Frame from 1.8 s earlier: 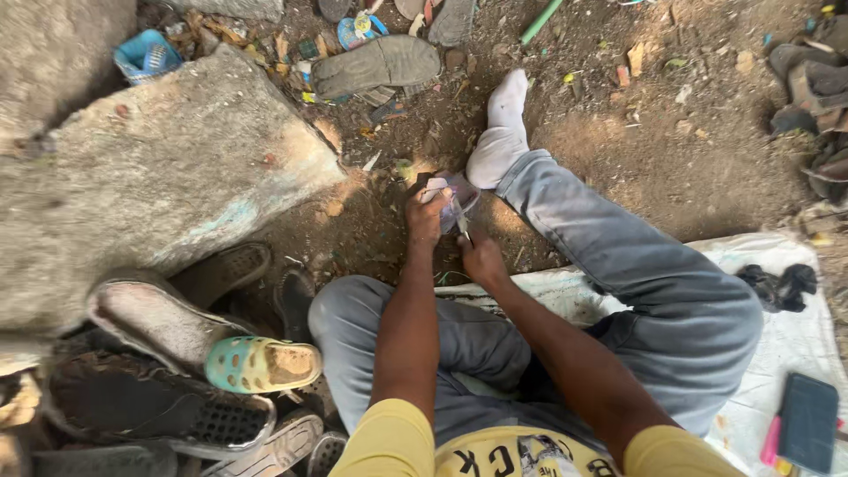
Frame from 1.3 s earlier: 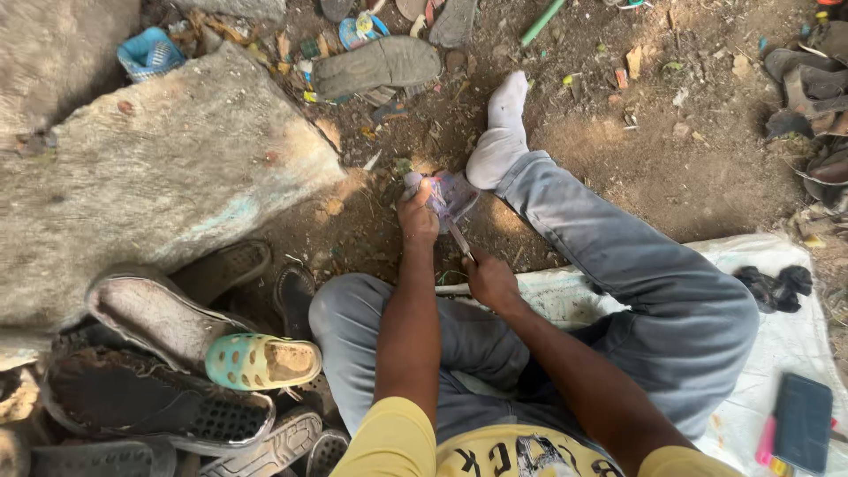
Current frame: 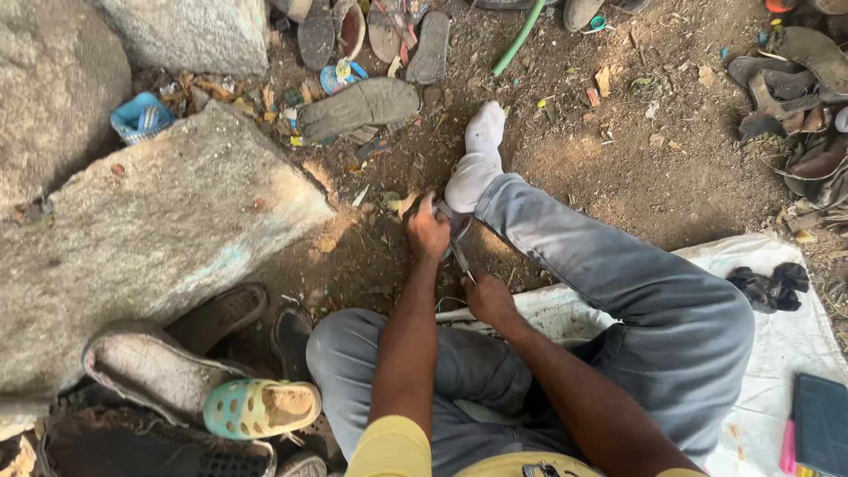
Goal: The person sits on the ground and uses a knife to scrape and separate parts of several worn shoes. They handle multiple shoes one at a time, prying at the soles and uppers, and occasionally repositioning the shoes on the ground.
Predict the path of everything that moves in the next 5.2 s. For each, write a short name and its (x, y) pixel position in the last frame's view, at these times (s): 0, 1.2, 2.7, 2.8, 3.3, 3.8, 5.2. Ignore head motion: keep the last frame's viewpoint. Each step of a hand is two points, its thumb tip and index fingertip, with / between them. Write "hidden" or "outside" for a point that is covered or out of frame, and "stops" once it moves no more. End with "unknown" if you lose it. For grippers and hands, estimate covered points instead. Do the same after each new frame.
knife with blue handle: (462, 262) (449, 200) (452, 268) (453, 261) (447, 247) hidden (469, 261)
small purple shoe (sole): (454, 221) (445, 230) (450, 228) (452, 220) (454, 235) (454, 235) (370, 256)
purple shoe upper: hidden hidden (422, 230) (425, 228) (396, 234) (742, 147) hidden
left hand: (439, 212)/(434, 192) (438, 197)/(434, 196) (393, 210)/(408, 210) (391, 210)/(402, 210) (356, 222)/(365, 225) (566, 186)/(561, 168) (388, 256)/(377, 247)
right hand: (465, 278)/(470, 269) (458, 221)/(464, 224) (473, 294)/(473, 282) (472, 288)/(471, 274) (455, 261)/(456, 250) (504, 308)/(507, 299) (478, 284)/(482, 270)

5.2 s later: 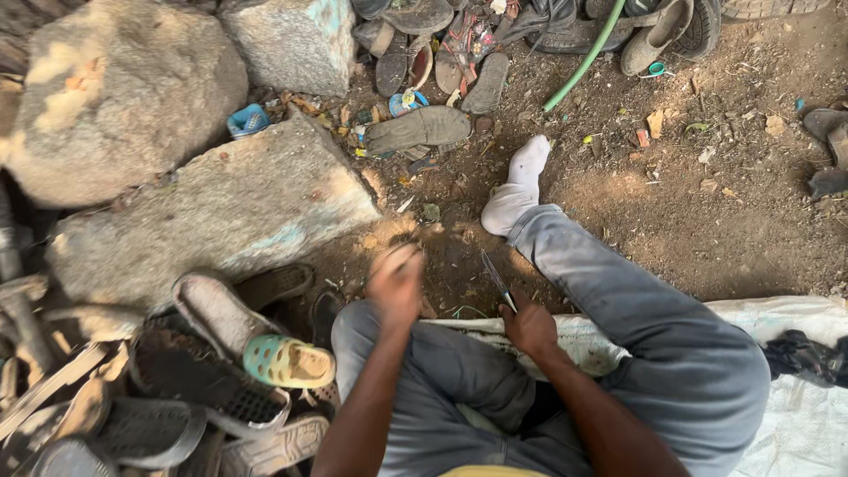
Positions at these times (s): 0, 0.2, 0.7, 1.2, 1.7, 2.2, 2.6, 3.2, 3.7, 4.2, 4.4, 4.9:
knife with blue handle: (498, 282) (495, 273) (473, 274) (495, 267) (495, 267) (488, 266) (492, 273) (485, 269) (488, 262) (491, 262) (495, 260) (497, 251)
small grey slipper: (486, 83) (486, 83) (447, 51) (315, 181) hidden hidden hidden hidden (115, 360) stops
tan sandal with grey-green sole: (416, 130) (416, 130) (416, 130) (416, 130) (407, 118) (422, 163) (439, 191) (439, 191) (439, 191) (443, 226) (449, 239) (464, 249)
grey-brown sandal straps: hidden hidden hidden hidden hidden hidden (442, 188) (442, 188) (442, 188) (440, 220) (449, 229) (464, 239)
blue patterned child's flip-flop: (408, 103) (408, 103) (408, 103) (408, 103) (408, 103) (408, 103) (413, 106) (354, 205) (196, 329) stops
left hand: (418, 260)/(411, 251) (471, 180)/(459, 168) (444, 91)/(435, 78) (336, 245)/(331, 232) (438, 139)/(433, 106) (462, 183)/(469, 157) (426, 110)/(406, 108) (347, 203)/(317, 203) (429, 222)/(417, 194) (458, 236)/(435, 214) (468, 259)/(443, 225) (483, 262)/(475, 236)
right hand: (503, 305)/(511, 294) (503, 293)/(512, 286) (488, 284)/(490, 269) (505, 289)/(510, 275) (505, 285)/(510, 271) (500, 287)/(505, 273) (504, 287)/(506, 271) (500, 290)/(503, 274) (498, 284)/(505, 270) (500, 285)/(506, 270) (499, 282)/(508, 272) (495, 275)/(506, 272)

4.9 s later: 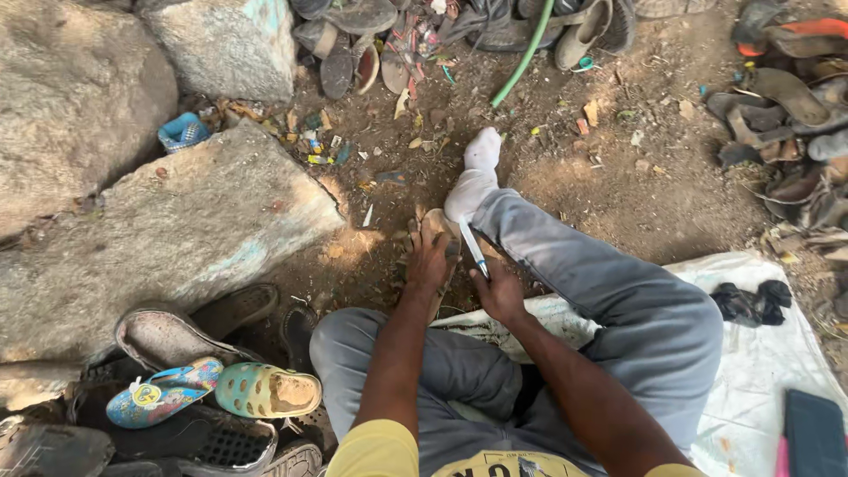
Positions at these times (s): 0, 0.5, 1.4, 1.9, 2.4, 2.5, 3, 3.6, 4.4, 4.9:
knife with blue handle: (473, 249) (472, 251) (463, 243) (473, 261) (472, 267) (472, 270) (479, 261) (465, 268) (450, 331) (460, 276)
grey-brown sandal straps: (437, 241) (432, 242) (435, 242) (436, 245) (439, 242) (438, 242) (429, 230) (427, 228) (424, 225) (414, 234)
left hand: (459, 262)/(447, 237) (443, 247)/(440, 239) (441, 242)/(442, 235) (444, 243)/(442, 237) (441, 236)/(439, 234) (440, 237)/(438, 234) (434, 226)/(433, 220) (435, 225)/(433, 220) (434, 219)/(432, 217) (425, 230)/(411, 222)
right hand: (475, 274)/(484, 269) (485, 269)/(488, 260) (476, 261)/(479, 250) (482, 275)/(482, 261) (484, 285)/(486, 274) (485, 287)/(488, 275) (485, 281)/(490, 271) (472, 283)/(476, 272) (463, 326)/(464, 315) (477, 293)/(479, 283)

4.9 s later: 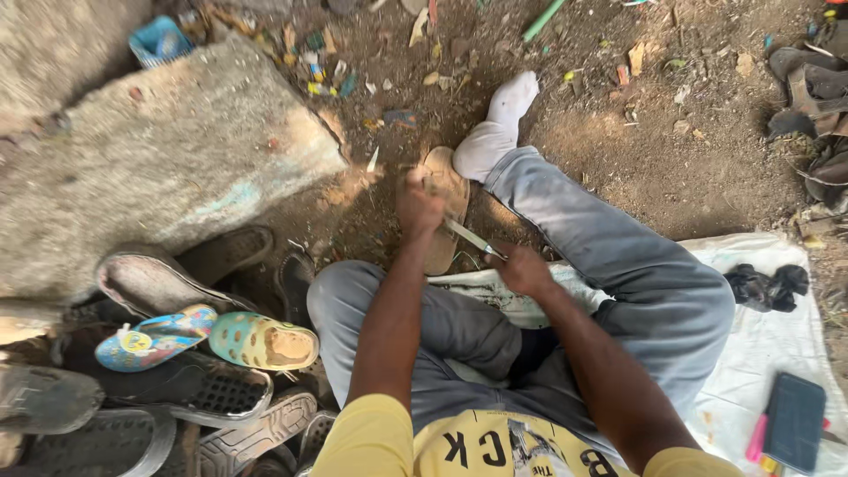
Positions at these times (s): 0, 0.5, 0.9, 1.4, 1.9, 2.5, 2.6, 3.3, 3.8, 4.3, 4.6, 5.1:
knife with blue handle: (472, 238) (451, 180) (457, 188) (454, 189) (450, 196) (453, 188) (452, 176) (450, 179) (457, 224) (452, 208) (457, 220) hidden
grey-brown sandal straps: (424, 188) (412, 184) (414, 186) (411, 185) (403, 186) (411, 184) (412, 182) (413, 181) (410, 184) (401, 172) (402, 165) (449, 179)
left hand: (436, 184)/(422, 174) (408, 180)/(409, 180) (407, 183)/(408, 185) (398, 183)/(404, 185) (392, 181)/(394, 182) (400, 170)/(402, 171) (401, 171)/(403, 172) (399, 169)/(402, 166) (395, 169)/(396, 166) (391, 184)/(388, 185) (428, 200)/(415, 204) (423, 198)/(419, 198)
right hand: (488, 258)/(491, 247) (468, 219)/(469, 191) (468, 216)/(468, 194) (468, 229)/(468, 197) (464, 224)/(460, 195) (470, 221)/(469, 195) (467, 210)/(471, 203) (456, 207)/(458, 181) (470, 236)/(463, 215) (460, 222)/(457, 203) (461, 231)/(457, 204) (453, 225)/(452, 213)

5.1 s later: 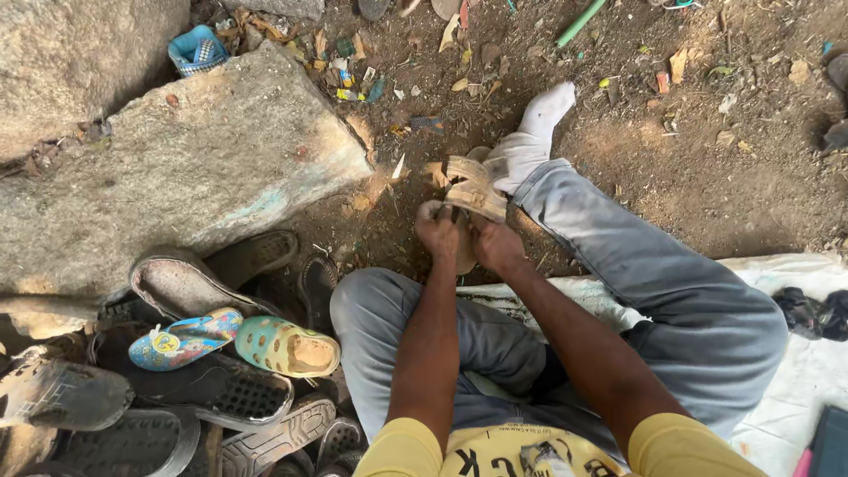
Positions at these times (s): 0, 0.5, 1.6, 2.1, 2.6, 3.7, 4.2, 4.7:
knife with blue handle: hidden hidden (504, 243) (540, 232) (555, 223) (526, 189) (480, 42) (504, 86)
tan sandal with grey-green sole: (468, 212) (471, 210) (482, 208) (494, 207) (447, 233) hidden hidden hidden
grey-brown sandal straps: (473, 189) (474, 190) (828, 69) hidden hidden hidden hidden hidden
sandal with red patterned straps: outside outside outside outside outside outside (461, 26) (460, 124)
left hand: (446, 207)/(442, 207) (447, 206)/(444, 207) (693, 190)/(694, 150) (499, 256)/(467, 225) (448, 293)/(406, 257) (469, 194)/(446, 187) (491, 188)/(482, 185) (442, 164)/(431, 158)
right hand: (475, 236)/(475, 224) (466, 240)/(468, 217) (527, 295)/(530, 275) (549, 263)/(553, 237) (559, 254)/(565, 228) (517, 221)/(519, 231) (493, 19)/(477, 27) (471, 121)/(470, 118)

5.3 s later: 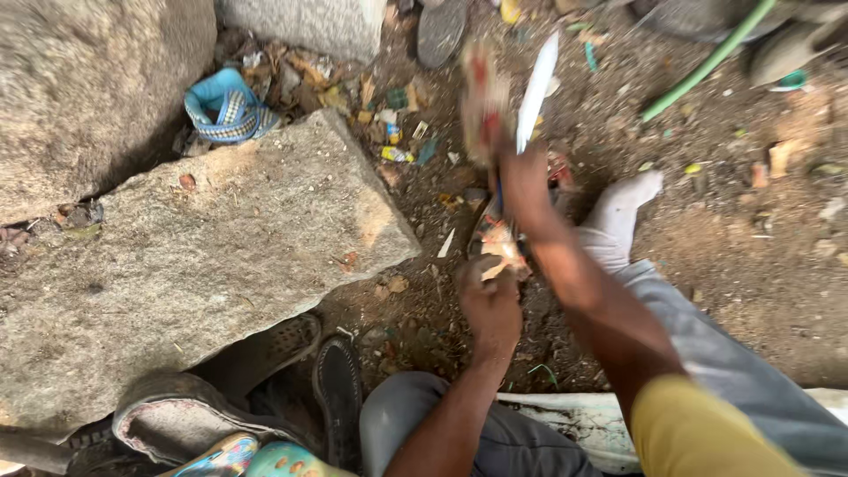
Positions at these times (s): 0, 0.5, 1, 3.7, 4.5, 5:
knife with blue handle: (535, 95) (564, 9) (513, 28) (534, 88) (579, 17) (608, 143)
cream sandal with red insole: (484, 103) (501, 121) (536, 126) stops
black lace-up leather shoe: hidden hidden hidden (523, 246) (500, 328) (500, 328)
dusty black leather shoe: hidden hidden hidden (560, 91) (485, 205) (482, 202)
worn dark grey shoe: hidden hidden hidden hidden (562, 61) (553, 168)
crumpled dark grey shoe: hidden hidden hidden (493, 37) (479, 64) (479, 64)
left hand: (509, 268)/(502, 262) (500, 275)/(490, 263) (523, 281)/(518, 269) (492, 256)/(462, 234) (499, 235)/(468, 214) (509, 244)/(479, 215)
right hand: (497, 142)/(495, 151) (563, 36)/(585, 39) (529, 12)/(552, 1) (596, 109)/(600, 112) (588, 59)/(602, 60) (580, 183)/(589, 191)

